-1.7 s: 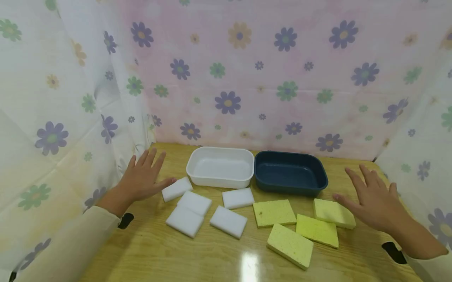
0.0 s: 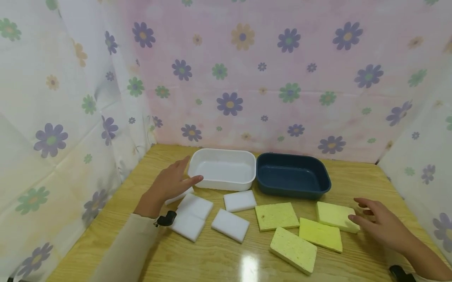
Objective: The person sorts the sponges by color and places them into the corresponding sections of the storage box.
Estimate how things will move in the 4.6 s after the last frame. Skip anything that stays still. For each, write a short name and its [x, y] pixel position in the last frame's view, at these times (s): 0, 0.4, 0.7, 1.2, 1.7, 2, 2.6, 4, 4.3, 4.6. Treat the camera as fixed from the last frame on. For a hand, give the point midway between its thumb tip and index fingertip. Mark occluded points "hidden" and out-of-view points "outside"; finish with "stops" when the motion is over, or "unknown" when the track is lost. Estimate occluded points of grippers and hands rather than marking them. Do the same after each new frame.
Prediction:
pale yellow sponge: [338, 216] [338, 216] [338, 216] [338, 217] [338, 215] [338, 210] [339, 210] [321, 192] [312, 186] [305, 184]
right hand: [347, 207] [347, 211] [346, 214] [347, 218] [348, 215] [348, 211] [349, 208] [332, 192] [323, 187] [316, 185]

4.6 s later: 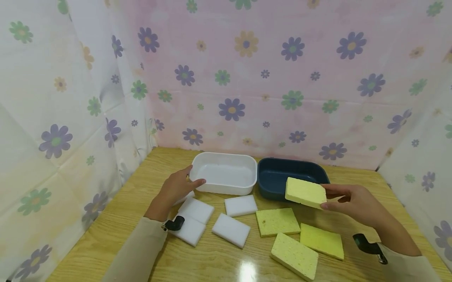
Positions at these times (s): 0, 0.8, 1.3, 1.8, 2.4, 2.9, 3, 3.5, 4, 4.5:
pale yellow sponge: [306, 193] [285, 183] [274, 181] [266, 176] [252, 169] [238, 166] [235, 166] [229, 165] [228, 165] [219, 164]
right hand: [317, 194] [295, 185] [283, 182] [275, 178] [259, 170] [245, 166] [243, 166] [236, 165] [234, 165] [225, 163]

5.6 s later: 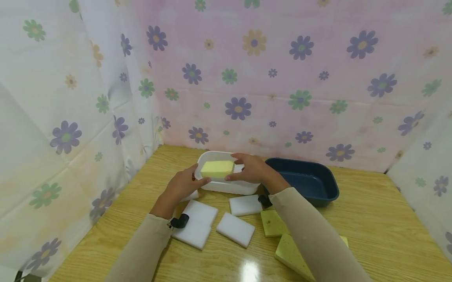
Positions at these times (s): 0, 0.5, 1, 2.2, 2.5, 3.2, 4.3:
pale yellow sponge: [218, 169] [228, 179] stops
right hand: [223, 166] [227, 167] [235, 166] [284, 190] [294, 198] [294, 217] [292, 222]

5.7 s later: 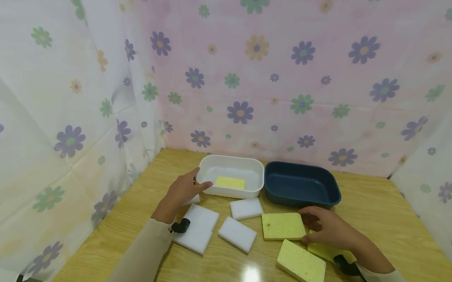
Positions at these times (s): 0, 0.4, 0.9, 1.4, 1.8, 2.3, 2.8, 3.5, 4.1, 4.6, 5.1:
yellow sponge with dark spot: [283, 226] [283, 227] [282, 227] [282, 227] [282, 227] [282, 225] [282, 223] [281, 222] [282, 217] [281, 210] [274, 195]
right hand: [294, 224] [293, 225] [294, 225] [295, 225] [295, 225] [296, 223] [296, 221] [295, 221] [297, 217] [296, 211] [288, 197]

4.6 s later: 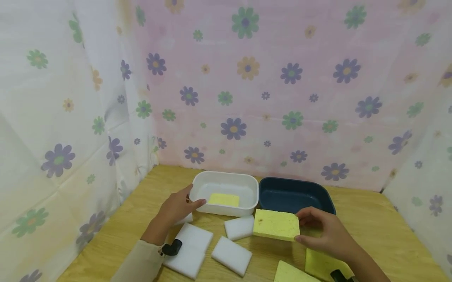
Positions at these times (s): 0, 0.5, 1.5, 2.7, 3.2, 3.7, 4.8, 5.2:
yellow sponge with dark spot: [276, 225] [268, 209] [248, 192] [227, 187] [225, 188] [224, 189] [223, 191] [222, 193]
right hand: [291, 226] [283, 212] [258, 194] [236, 187] [234, 187] [233, 188] [229, 191] [228, 193]

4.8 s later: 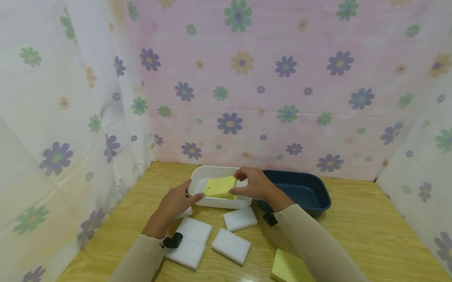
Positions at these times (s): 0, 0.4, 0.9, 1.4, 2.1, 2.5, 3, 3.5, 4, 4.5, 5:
right hand: [227, 185] [226, 187] [229, 187] [239, 191] [272, 214] [308, 229] [341, 246] [335, 249] [336, 254] stops

